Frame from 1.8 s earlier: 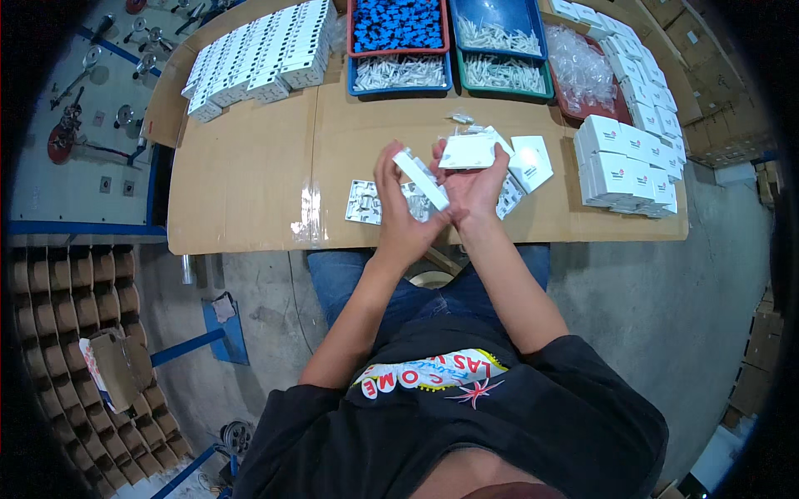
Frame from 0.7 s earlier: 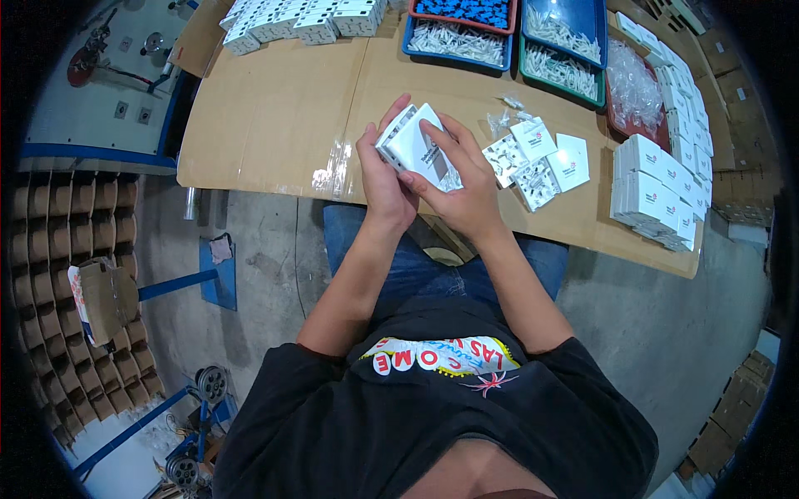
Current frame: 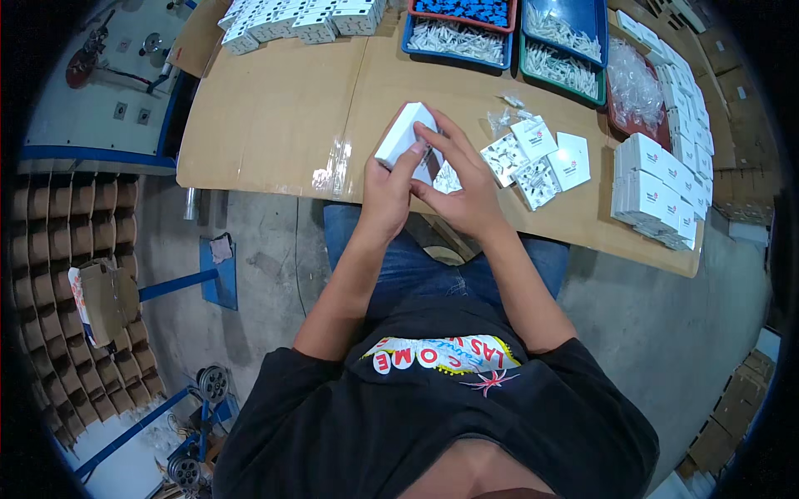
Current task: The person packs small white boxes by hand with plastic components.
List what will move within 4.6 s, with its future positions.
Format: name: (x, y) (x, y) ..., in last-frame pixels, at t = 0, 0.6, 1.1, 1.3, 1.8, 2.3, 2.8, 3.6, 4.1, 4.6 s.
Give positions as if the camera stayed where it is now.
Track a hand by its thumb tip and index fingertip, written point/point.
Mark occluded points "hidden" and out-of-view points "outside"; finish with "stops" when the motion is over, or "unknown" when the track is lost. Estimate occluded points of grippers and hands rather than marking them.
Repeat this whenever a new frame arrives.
white plastic box base: (399, 138) (452, 173) (452, 174) (432, 171) (662, 210) (686, 239) hidden hidden hidden hidden
white square lid with logo: (418, 143) (463, 177) (464, 179) (435, 168) (681, 212) (695, 239) (695, 231) stops
white plastic box base: (538, 182) (538, 182) (538, 182) (538, 182) (538, 182) (538, 182) (538, 182) (538, 182) (538, 182) (520, 198)
small clear bag of screws: hidden hidden hidden hidden hidden hidden hidden (536, 179) (538, 165) (480, 76)
left hand: (419, 148)/(414, 118) (471, 193)/(465, 141) (466, 189)/(463, 153) (422, 164)/(423, 150) (498, 207)/(501, 180) (499, 213)/(506, 208) (501, 222)/(505, 217) (518, 208)/(515, 169) (524, 210)/(522, 159) (503, 203)/(501, 175)
right hand: (414, 180)/(418, 128) (493, 123)/(467, 147) (487, 128)/(465, 155) (449, 191)/(466, 145) (642, 220)/(671, 220) (683, 242)/(690, 246) (696, 250)/(703, 247) (536, 187)/(543, 181) (544, 160)/(550, 158) (552, 180)/(568, 167)

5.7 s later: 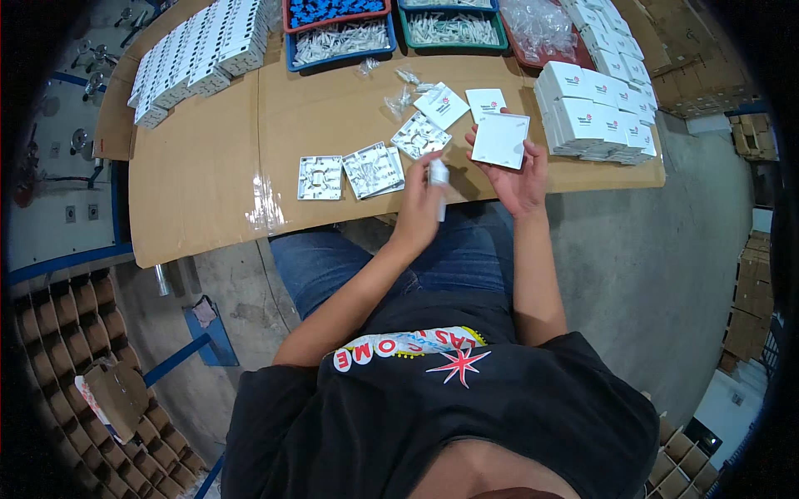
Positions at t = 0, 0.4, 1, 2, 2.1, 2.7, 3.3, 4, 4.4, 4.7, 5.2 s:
white plastic box base: (438, 188) (400, 164) (380, 158) (372, 161) (372, 161) (371, 169) (424, 174) (445, 204) (666, 172) (648, 157) hidden
white square lid with logo: (501, 140) (448, 144) (387, 163) (383, 166) (383, 166) (384, 174) (432, 176) (456, 201) (674, 169) (656, 153) (652, 138)
left hand: (433, 182)/(436, 154) (354, 147)/(395, 122) (345, 159)/(378, 119) (324, 153)/(366, 113) (325, 153)/(366, 113) (385, 179)/(370, 124) (435, 196)/(421, 159) (441, 211)/(430, 185) unknown
right hand: (528, 137)/(496, 112) (465, 133)/(446, 119) (382, 194)/(394, 135) (374, 208)/(383, 144) (374, 208)/(383, 145) (407, 169)/(395, 139) (464, 110)/(437, 144) (477, 195)/(481, 175) (674, 175)/(675, 183) (658, 154)/(661, 165) (676, 158)/(676, 161)

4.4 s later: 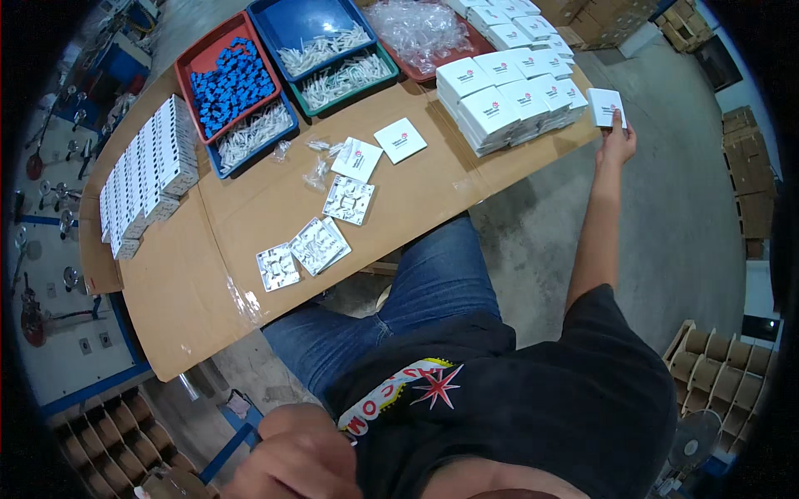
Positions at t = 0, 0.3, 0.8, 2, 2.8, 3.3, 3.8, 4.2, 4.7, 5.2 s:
white plastic box base: (605, 111) (584, 104) hidden hidden hidden hidden hidden hidden hidden hidden
white square lid with logo: (607, 107) (586, 99) (569, 89) stops
white plastic box base: (348, 200) (348, 200) (348, 200) (348, 200) (370, 225) (338, 249) (324, 254) (314, 249) (342, 255) (323, 232)
white square lid with logo: (399, 140) (399, 140) (399, 140) (416, 159) (403, 167) (342, 221) (327, 251) (326, 248) (350, 255) (323, 228)
right hand: (613, 111)/(619, 117) (591, 98)/(600, 106) (606, 94)/(608, 96) (442, 145)/(406, 131) (438, 131)/(382, 132) (334, 231)/(337, 196) (321, 265)/(322, 222) (322, 267)/(317, 226) (344, 187)/(342, 218) (342, 194)/(347, 190)

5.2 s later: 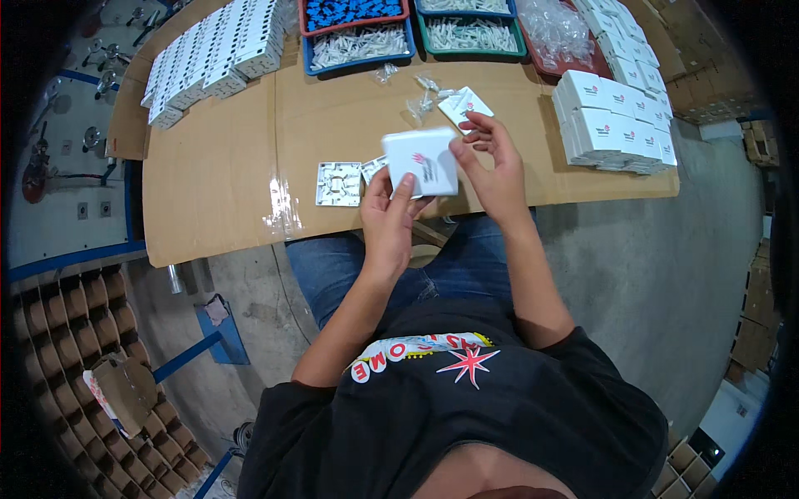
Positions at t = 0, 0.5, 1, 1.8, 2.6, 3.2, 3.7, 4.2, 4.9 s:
white plastic box base: (419, 165) (428, 175) (432, 182) (677, 132) (644, 74) hidden hidden hidden hidden
white square lid with logo: (421, 161) (425, 194) (430, 201) (679, 129) (646, 70) hidden hidden hidden hidden
white plastic box base: (375, 171) (375, 171) (375, 171) (375, 171) (375, 171) (375, 171) (375, 171) (389, 177) (389, 106)
white square lid with logo: (415, 175) (415, 175) (415, 175) (415, 175) (415, 175) (415, 175) (415, 175) (415, 175) (399, 184)
small clear bag of screws: hidden hidden hidden hidden hidden hidden (390, 177) (390, 178) (389, 156)
left hand: (417, 180)/(414, 164) (407, 186)/(400, 155) (413, 189)/(410, 171) (659, 490)/(702, 421) (737, 391)/(708, 370) (441, 211)/(435, 242) (392, 215)/(376, 215) (387, 208)/(366, 159) (350, 102)/(396, 119)
right hand: (460, 137)/(461, 135) (444, 194)/(439, 168) (447, 200)/(443, 178) (675, 143)/(688, 150) (634, 67)/(638, 71) (614, 70)/(629, 57) (610, 50)/(624, 36) (419, 205)/(410, 160) (413, 204)/(415, 167)

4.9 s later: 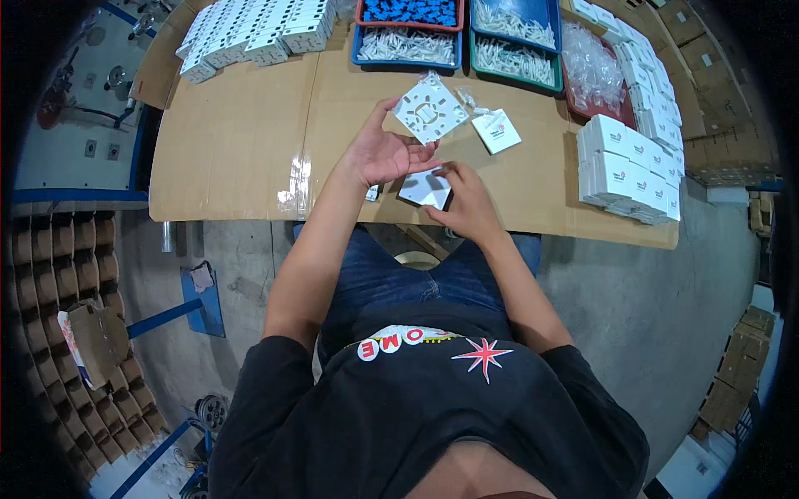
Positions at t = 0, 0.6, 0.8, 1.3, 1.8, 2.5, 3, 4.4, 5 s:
white plastic box base: (431, 111) (376, 164) (379, 183) (400, 187) (398, 191) (392, 189) (392, 185) (432, 166) (430, 191)
white square lid with logo: (426, 187) (460, 176) (461, 175) (463, 179) (462, 171) (405, 191) (405, 187) (430, 171) (429, 211)
small clear bag of screws: (419, 158) (422, 141) stops
left hand: (394, 98)/(432, 125) (371, 159)/(369, 128) (355, 165)/(389, 151) (377, 167)/(410, 152) (362, 170)/(402, 149) (367, 175)/(399, 149) (369, 180)/(396, 148) (420, 189)/(416, 169) (415, 200)/(412, 178)
right hand: (430, 209)/(440, 175) (470, 180)/(473, 166) (475, 179)/(469, 168) (478, 173)/(476, 159) (497, 156)/(461, 140) (398, 205)/(405, 165) (393, 213)/(403, 168) (442, 182)/(444, 164) (437, 209)/(437, 192)

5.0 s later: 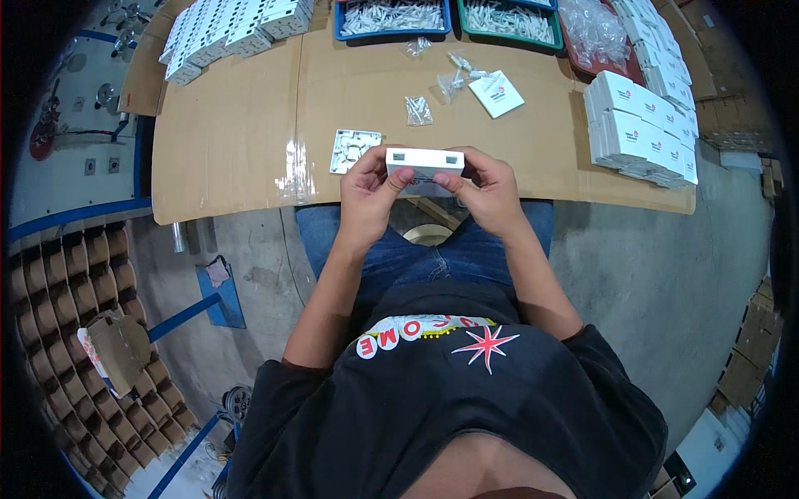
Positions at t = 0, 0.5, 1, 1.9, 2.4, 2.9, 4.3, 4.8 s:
white plastic box base: (424, 161) (408, 150) (467, 181) (686, 129) hidden hidden hidden hidden
white square lid with logo: (424, 182) (410, 156) (472, 189) (687, 125) hidden hidden hidden hidden
white plastic box base: (355, 151) (355, 151) (355, 151) (355, 151) (355, 151) (356, 153) (397, 153) (397, 148)
white square lid with logo: (496, 94) (496, 94) (496, 94) (496, 94) (496, 94) (537, 117) (410, 156) (411, 154)
left hand: (412, 172)/(408, 150) (392, 151)/(397, 141) (467, 205)/(458, 168) (429, 198)/(430, 170) (376, 177)/(323, 157) (383, 172)/(342, 143) (360, 140)/(398, 113) (393, 153)/(396, 116)
right hand: (436, 179)/(436, 162) (431, 172)/(429, 153) (492, 141)/(453, 140) (671, 116)/(686, 121) (509, 103)/(527, 80) (542, 112)/(540, 99) (401, 188)/(414, 130) (404, 188)/(412, 132)

